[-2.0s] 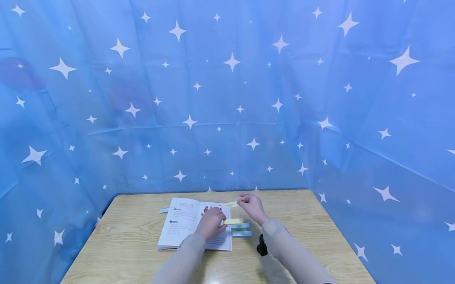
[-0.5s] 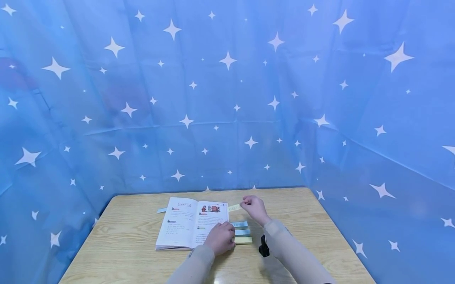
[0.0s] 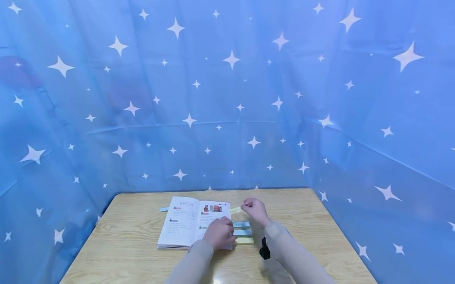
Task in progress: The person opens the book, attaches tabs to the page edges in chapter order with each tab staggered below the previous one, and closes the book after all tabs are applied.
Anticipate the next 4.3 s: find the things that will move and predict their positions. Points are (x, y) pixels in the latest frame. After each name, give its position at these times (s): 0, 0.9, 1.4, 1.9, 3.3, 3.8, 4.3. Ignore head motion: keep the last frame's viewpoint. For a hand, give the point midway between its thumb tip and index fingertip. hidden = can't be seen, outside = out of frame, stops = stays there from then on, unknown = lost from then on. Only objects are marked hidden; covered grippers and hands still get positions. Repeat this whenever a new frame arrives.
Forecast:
yellow sticky tab: (236, 210) (232, 215) (232, 218) stops
left hand: (240, 236) (226, 221) (230, 224) stops
right hand: (249, 208) (244, 214) (243, 217) (243, 217) (244, 219) (246, 218) (235, 236)

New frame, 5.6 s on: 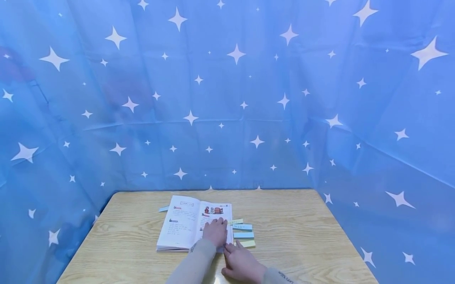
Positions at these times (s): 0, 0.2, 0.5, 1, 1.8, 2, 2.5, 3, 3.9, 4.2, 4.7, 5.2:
left hand: (233, 227) (232, 228) (232, 230) (233, 228) (235, 232) (233, 236) (226, 238) (217, 243) stops
right hand: (229, 265) (227, 264) (226, 262) (226, 262) (230, 264) (231, 269) (229, 260) (230, 264) (232, 261) (235, 258) (234, 256) (235, 254)

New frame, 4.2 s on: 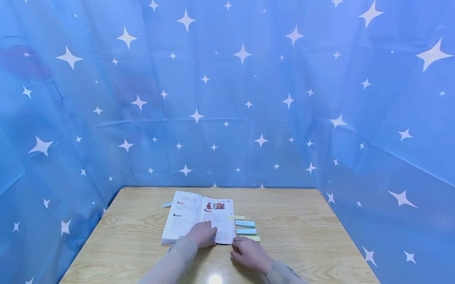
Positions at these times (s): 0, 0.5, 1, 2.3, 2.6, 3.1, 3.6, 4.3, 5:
right hand: (238, 253) (236, 251) (238, 249) (232, 249) (236, 242) (237, 251) (230, 252) stops

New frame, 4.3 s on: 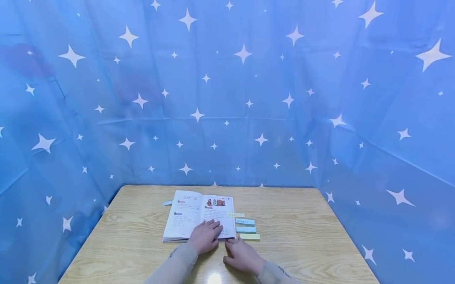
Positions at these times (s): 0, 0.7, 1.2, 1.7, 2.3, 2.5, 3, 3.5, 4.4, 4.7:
yellow sticky tab: (237, 215) (237, 215) (237, 205) (236, 200) (221, 189) (217, 185) (200, 185) (175, 192) (163, 214) (163, 214)
left hand: (226, 234) (228, 233) (235, 223) (237, 217) (222, 224) (217, 227) (210, 227) (208, 224) (205, 219) (205, 219)

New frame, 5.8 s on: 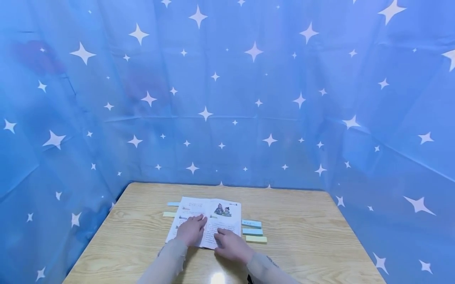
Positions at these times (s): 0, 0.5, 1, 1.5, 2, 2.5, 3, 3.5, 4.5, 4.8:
left hand: (211, 224) (208, 220) (201, 218) (203, 220) stops
right hand: (219, 243) (216, 231) (213, 226) (213, 222) (213, 213) (212, 209) (210, 212) (210, 220) (204, 248) (204, 255)

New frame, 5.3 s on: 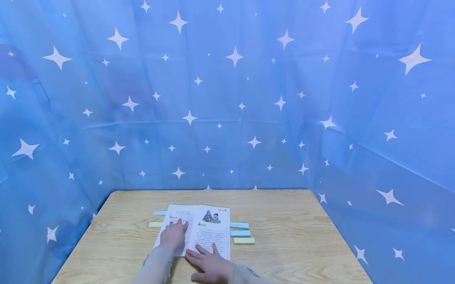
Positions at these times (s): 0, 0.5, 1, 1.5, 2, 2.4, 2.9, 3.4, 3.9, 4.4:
left hand: (190, 228) (189, 227) (190, 225) (199, 220) (226, 220) (234, 225) (236, 226) (237, 227) (232, 224) (227, 223)

